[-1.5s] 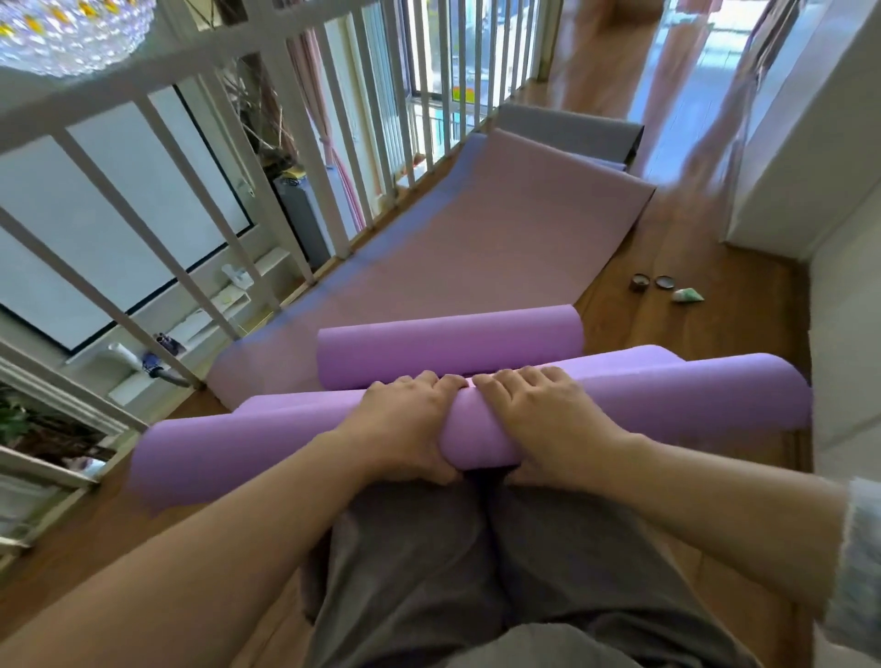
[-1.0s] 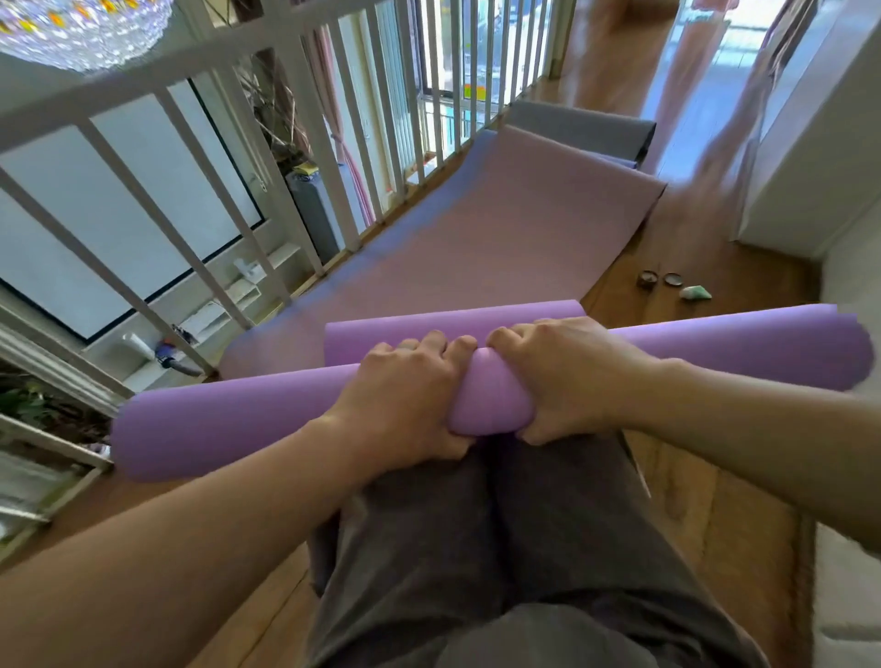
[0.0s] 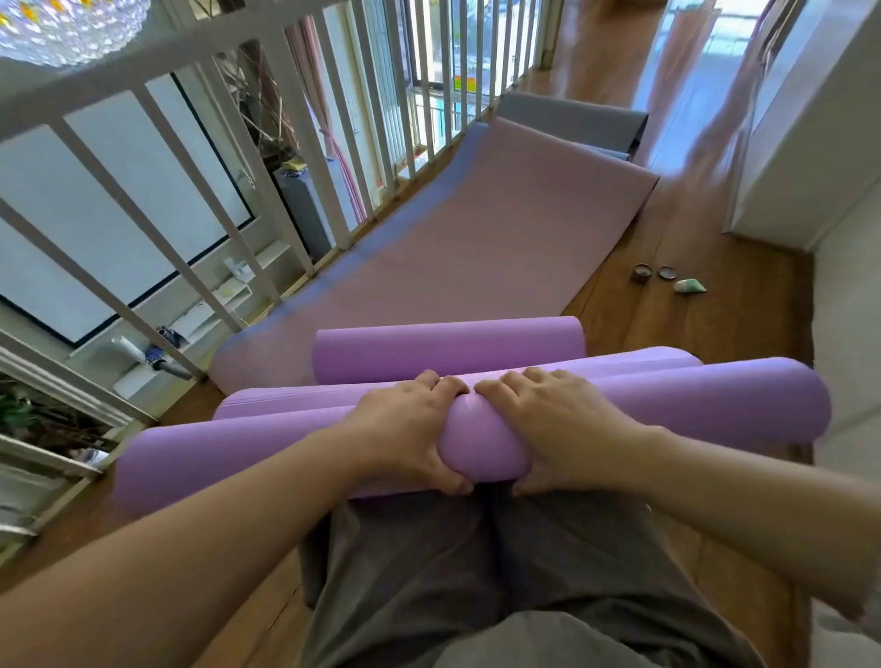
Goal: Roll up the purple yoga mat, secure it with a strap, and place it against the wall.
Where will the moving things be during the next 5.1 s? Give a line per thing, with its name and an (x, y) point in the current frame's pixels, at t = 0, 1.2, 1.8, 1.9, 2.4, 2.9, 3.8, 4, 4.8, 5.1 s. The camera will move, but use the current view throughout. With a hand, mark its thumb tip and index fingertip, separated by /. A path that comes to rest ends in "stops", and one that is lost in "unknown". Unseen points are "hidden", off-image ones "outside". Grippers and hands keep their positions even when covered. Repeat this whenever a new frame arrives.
purple yoga mat: (479, 430) (484, 391) (485, 440) (482, 437) (480, 407) (474, 391) (480, 445) (482, 429) (465, 386) (471, 379)
left hand: (476, 480)/(472, 376) (448, 427)/(465, 313) (468, 494)/(466, 385) (473, 488)/(469, 379) (473, 452)/(468, 348) (451, 423)/(456, 334) (467, 503)/(474, 390) (466, 480)/(472, 369) (450, 427)/(452, 333) (455, 416)/(454, 322)
right hand: (498, 486)/(472, 386) (493, 428)/(469, 336) (507, 496)/(467, 410) (508, 486)/(467, 409) (499, 452)/(472, 375) (495, 419)/(478, 341) (511, 493)/(481, 393) (501, 479)/(474, 382) (490, 422)/(471, 336) (489, 415)/(475, 339)

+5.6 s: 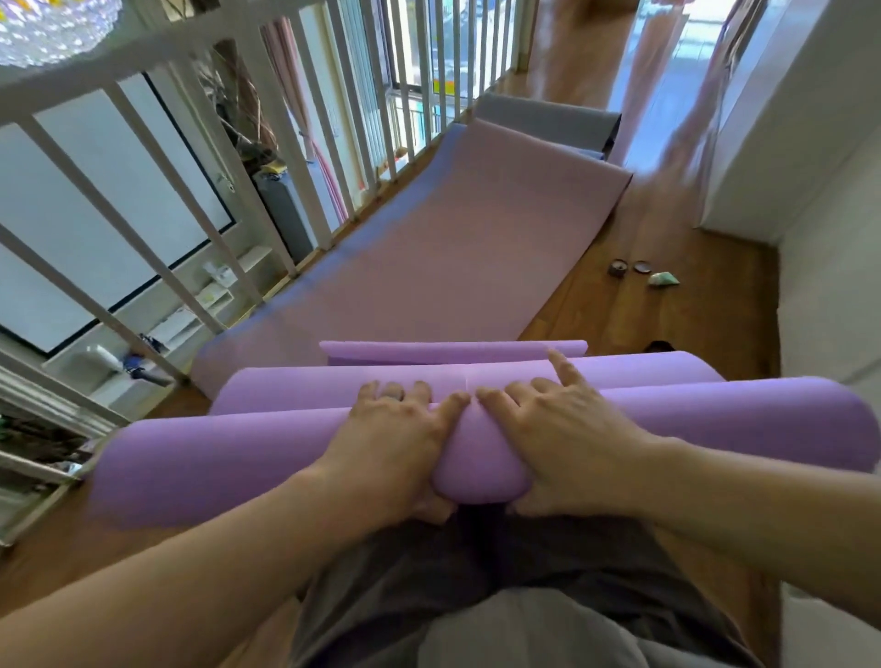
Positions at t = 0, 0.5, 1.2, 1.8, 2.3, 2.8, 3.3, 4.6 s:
purple yoga mat: (478, 443) (468, 406) (457, 376) (464, 353) (471, 432) (461, 403) (460, 381) (464, 437)
left hand: (454, 492)/(467, 375) (461, 455)/(458, 341) (450, 417)/(452, 317) (451, 391)/(453, 285) (460, 504)/(464, 389) (463, 455)/(454, 351) (458, 428)/(453, 320) (443, 508)/(467, 388)
right hand: (501, 491)/(471, 383) (479, 458)/(465, 357) (488, 436)/(471, 334) (475, 393)/(454, 304) (498, 494)/(471, 371) (483, 460)/(455, 348) (478, 429)/(461, 329) (500, 526)/(460, 381)

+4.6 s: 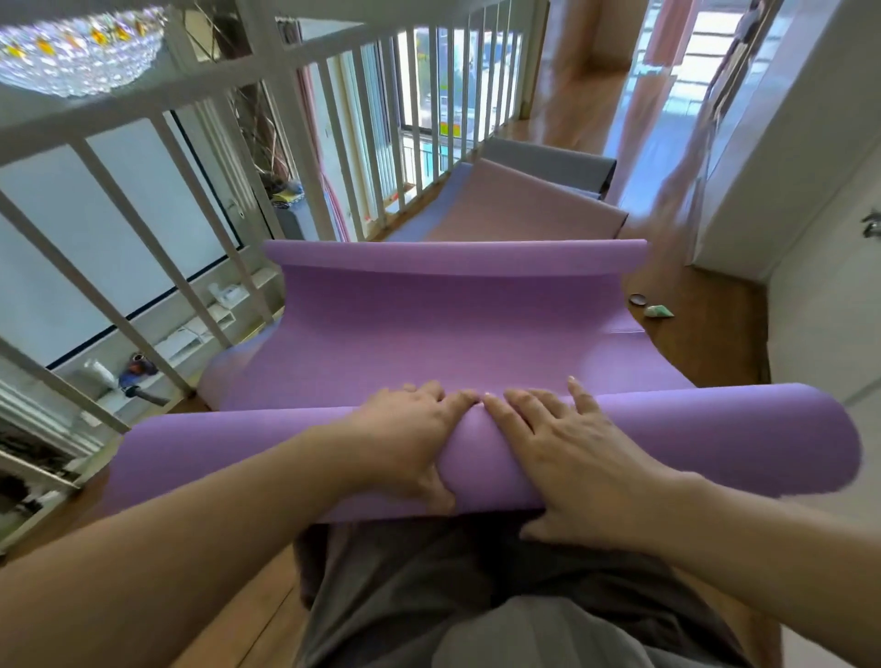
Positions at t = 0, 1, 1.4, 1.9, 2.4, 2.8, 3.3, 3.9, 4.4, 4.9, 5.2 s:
purple yoga mat: (479, 434) (475, 382) (478, 374) (484, 425) (481, 400) (473, 390) (476, 402) (471, 382) (471, 373) (472, 389) (468, 392)
left hand: (459, 500)/(481, 392) (471, 427)/(467, 331) (456, 428)/(461, 331) (471, 479)/(473, 363) (475, 438)/(467, 358) (466, 439)/(461, 339) (458, 460)/(462, 350) (462, 419)/(455, 329) (450, 414)/(460, 315) (454, 445)/(459, 340) (455, 440)/(460, 336)
right hand: (512, 517)/(477, 380) (498, 445)/(480, 346) (494, 424)/(477, 336) (511, 496)/(484, 378) (506, 448)/(504, 378) (487, 457)/(477, 353) (497, 460)/(465, 357) (497, 446)/(480, 351) (487, 418)/(471, 323) (472, 395)/(476, 327) (465, 338)/(463, 328)

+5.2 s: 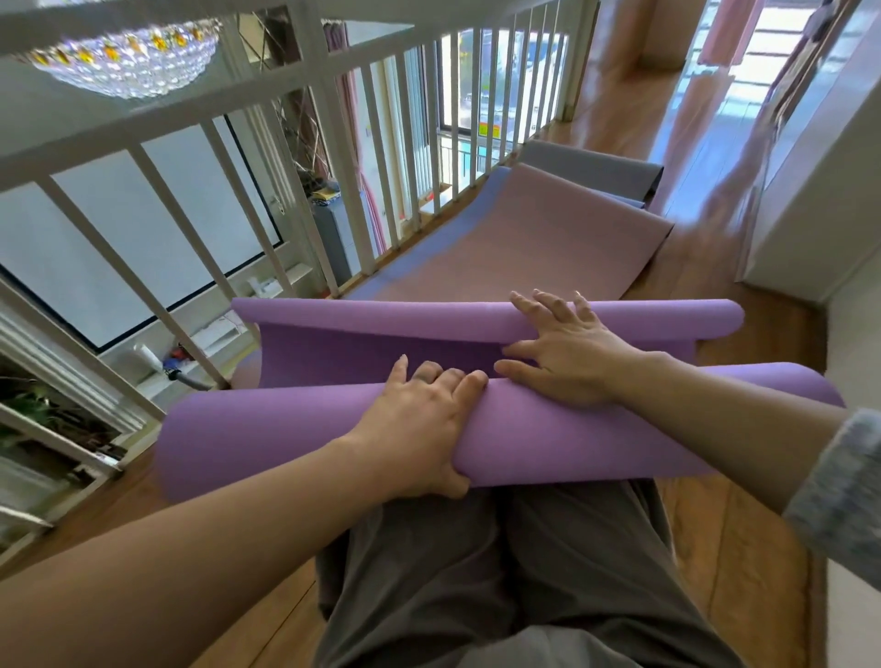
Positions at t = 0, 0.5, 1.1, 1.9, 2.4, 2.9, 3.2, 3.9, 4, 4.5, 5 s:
purple yoga mat: (496, 420) (497, 407) (490, 440) (494, 399) (496, 416) (493, 393) (492, 392) (536, 302) (562, 256) (641, 231) (755, 297)
left hand: (479, 471)/(491, 362) (479, 465)/(506, 361) (477, 514)/(496, 398) (479, 457)/(504, 345) (490, 470)/(496, 366) (478, 403)/(477, 343) (476, 400)/(474, 339) (485, 295)/(478, 241) (470, 258)/(449, 206) (563, 163)/(591, 198) (699, 261)/(702, 285)
right hand: (496, 364)/(493, 350) (528, 298)/(498, 279) (526, 267)/(494, 263) (530, 283)/(493, 278) (529, 316)/(490, 312) (532, 331)/(499, 335) (510, 343)/(496, 317) (543, 345)/(549, 265) (566, 307)/(589, 227) (631, 276)/(678, 201) outside/(801, 296)

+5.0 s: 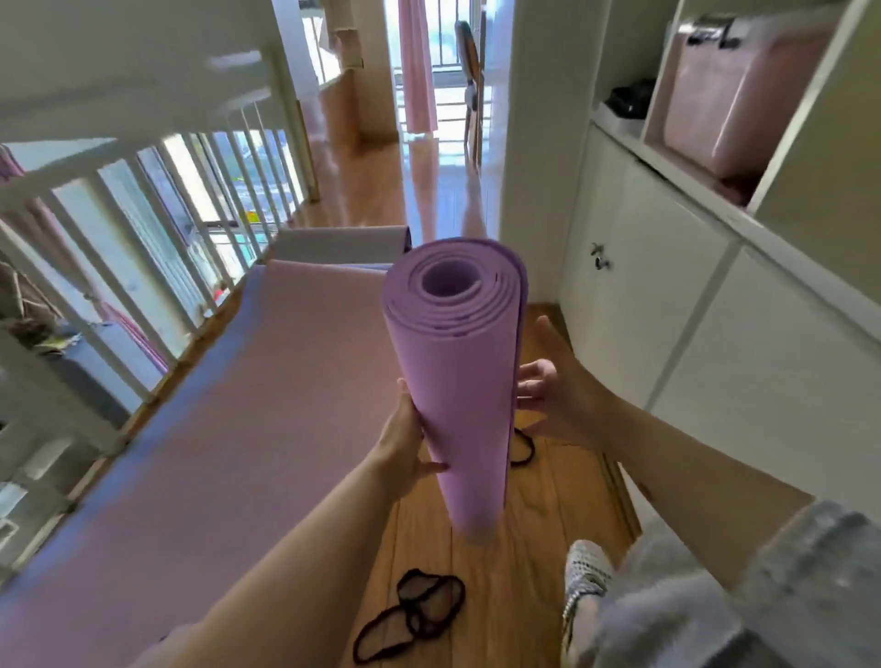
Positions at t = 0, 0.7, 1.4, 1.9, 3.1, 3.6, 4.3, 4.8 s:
purple yoga mat: (465, 393) (495, 424) (507, 416) (507, 415) (506, 419) (514, 426) (509, 419) (448, 362)
left hand: (409, 374)/(430, 382) (449, 378)/(465, 389) (496, 297)/(493, 314) (503, 300)/(508, 304) (499, 311)/(508, 285) (495, 311)/(525, 307) (491, 316)/(509, 312) (432, 304)/(456, 306)
right hand: (534, 322)/(496, 380) (542, 359)/(524, 401) (532, 291)/(510, 317) (510, 304)/(509, 310) (535, 386)/(518, 306) (584, 360)/(574, 372) (546, 369)/(522, 319) (484, 373)/(453, 312)

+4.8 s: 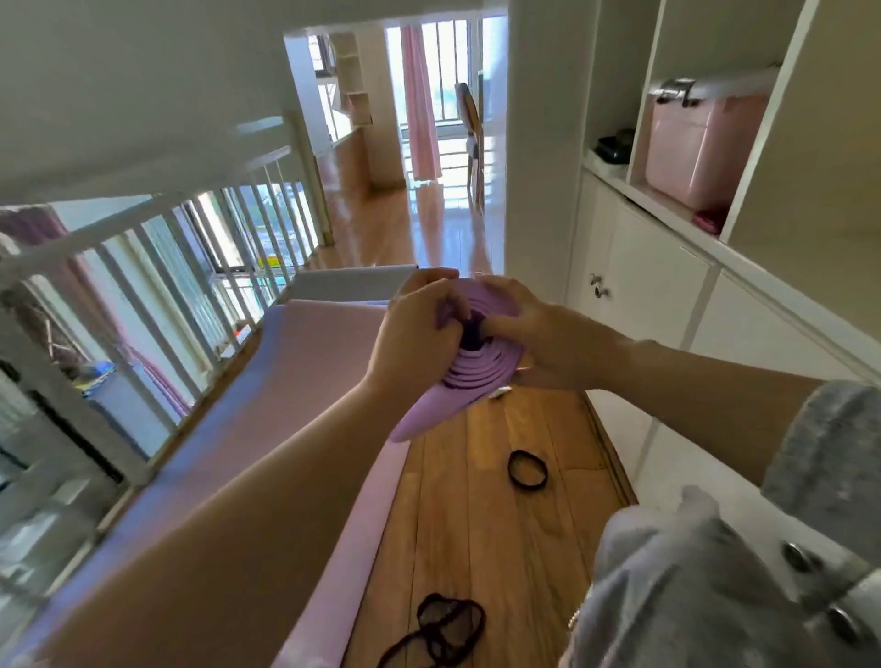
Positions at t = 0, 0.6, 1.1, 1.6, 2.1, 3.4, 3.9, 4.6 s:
purple yoga mat: (461, 372) (375, 364) (382, 383) (416, 420) (424, 416) (472, 628) (461, 650) (461, 650)
black elastic loop strap: (527, 470) (527, 470) (528, 465) (529, 462) (526, 452) outside outside hidden
left hand: (446, 322)/(467, 323) (396, 393)/(392, 361) (421, 404)/(431, 386) (507, 450)/(521, 438) (496, 447)/(518, 431) (379, 500)/(448, 501) (367, 491)/(412, 418) (324, 297)/(305, 330)
right hand: (492, 382)/(464, 331) (394, 405)/(394, 351) (426, 413)/(435, 373) (529, 481)/(523, 474) (532, 465)/(526, 463) (472, 481)/(498, 486) (444, 438)/(468, 439) (443, 293)/(401, 364)

